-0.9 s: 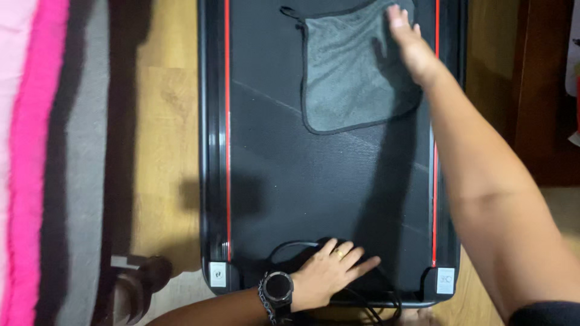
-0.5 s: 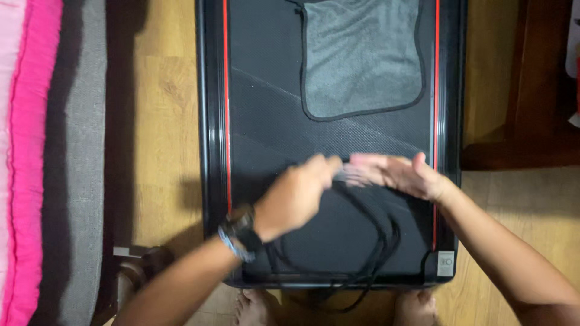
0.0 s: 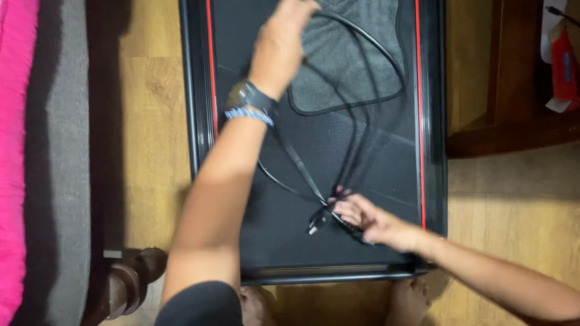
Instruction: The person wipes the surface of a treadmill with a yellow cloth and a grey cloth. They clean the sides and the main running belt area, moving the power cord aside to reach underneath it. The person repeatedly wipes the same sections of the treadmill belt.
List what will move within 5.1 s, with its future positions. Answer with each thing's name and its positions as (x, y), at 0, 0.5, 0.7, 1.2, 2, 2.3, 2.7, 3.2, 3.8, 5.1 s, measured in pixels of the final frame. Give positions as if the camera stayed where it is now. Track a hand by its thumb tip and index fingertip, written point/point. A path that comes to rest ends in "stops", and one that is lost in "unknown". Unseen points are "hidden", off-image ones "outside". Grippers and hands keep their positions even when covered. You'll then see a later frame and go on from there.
two-sided grey and yellow cloth: (346, 53) (346, 53) (346, 53) (342, 36) (334, 162) (339, 174) (333, 166) (320, 97) (320, 70) (326, 129)
black power cord: (326, 122) (325, 126) (325, 109) (325, 109) (325, 109) (325, 109) (325, 109) (316, 33) (317, 6) (324, 17)
left hand: (294, 34)/(313, 9) (319, 76)/(333, 53) (327, 35)/(323, 22) outside (298, 165)/(304, 154) (300, 151)/(302, 125) (328, 179)/(319, 143) (315, 98)/(309, 68) (318, 98)/(301, 59) (310, 154)/(310, 125)
right hand: (356, 212)/(340, 187) (332, 211)/(313, 199) (364, 129)/(360, 125) (372, 11)/(378, 1) (374, 183)/(371, 154) (363, 211)/(355, 206) (340, 184)/(343, 148) (324, 102)/(323, 73) (321, 87)/(332, 42) (349, 162)/(344, 137)

